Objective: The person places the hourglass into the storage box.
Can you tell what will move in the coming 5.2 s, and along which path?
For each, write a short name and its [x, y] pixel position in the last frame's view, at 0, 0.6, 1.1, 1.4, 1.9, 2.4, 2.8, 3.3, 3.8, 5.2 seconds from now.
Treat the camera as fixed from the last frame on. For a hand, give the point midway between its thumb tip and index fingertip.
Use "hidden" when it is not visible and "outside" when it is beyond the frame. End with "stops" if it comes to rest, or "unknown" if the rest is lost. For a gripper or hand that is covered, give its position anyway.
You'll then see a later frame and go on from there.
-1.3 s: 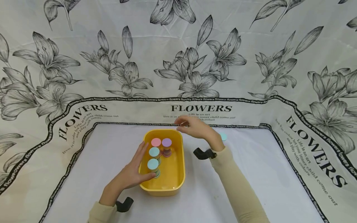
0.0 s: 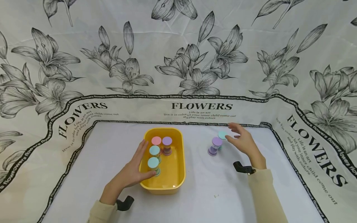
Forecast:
teal hourglass: [221, 139] [221, 139] [221, 139] [222, 139] [223, 140] [228, 140] [229, 135] [224, 125] [210, 123] [170, 143]
right hand: [232, 129] [231, 134] [229, 135] [227, 136] [228, 137] [233, 135] [233, 131] [228, 122] [213, 120] [174, 142]

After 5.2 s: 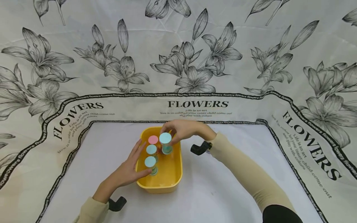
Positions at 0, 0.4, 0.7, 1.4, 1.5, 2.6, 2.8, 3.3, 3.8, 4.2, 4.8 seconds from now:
teal hourglass: [166, 143] [162, 152] stops
right hand: [170, 141] [167, 151] [168, 153] [170, 153] [170, 153] [196, 126] [208, 124] [221, 130] [219, 141] [216, 140] [215, 141]

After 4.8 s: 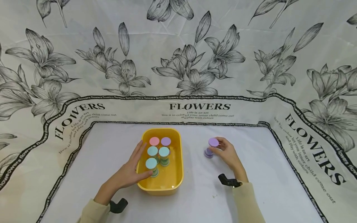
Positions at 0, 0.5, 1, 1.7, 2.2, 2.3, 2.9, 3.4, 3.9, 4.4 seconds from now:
purple hourglass: [211, 147] [206, 145] [201, 138] [188, 135] [174, 144] [172, 146] [164, 160] [164, 167] stops
right hand: [216, 143] [211, 141] [206, 134] [192, 132] [179, 141] [177, 144] [169, 158] [169, 165] stops

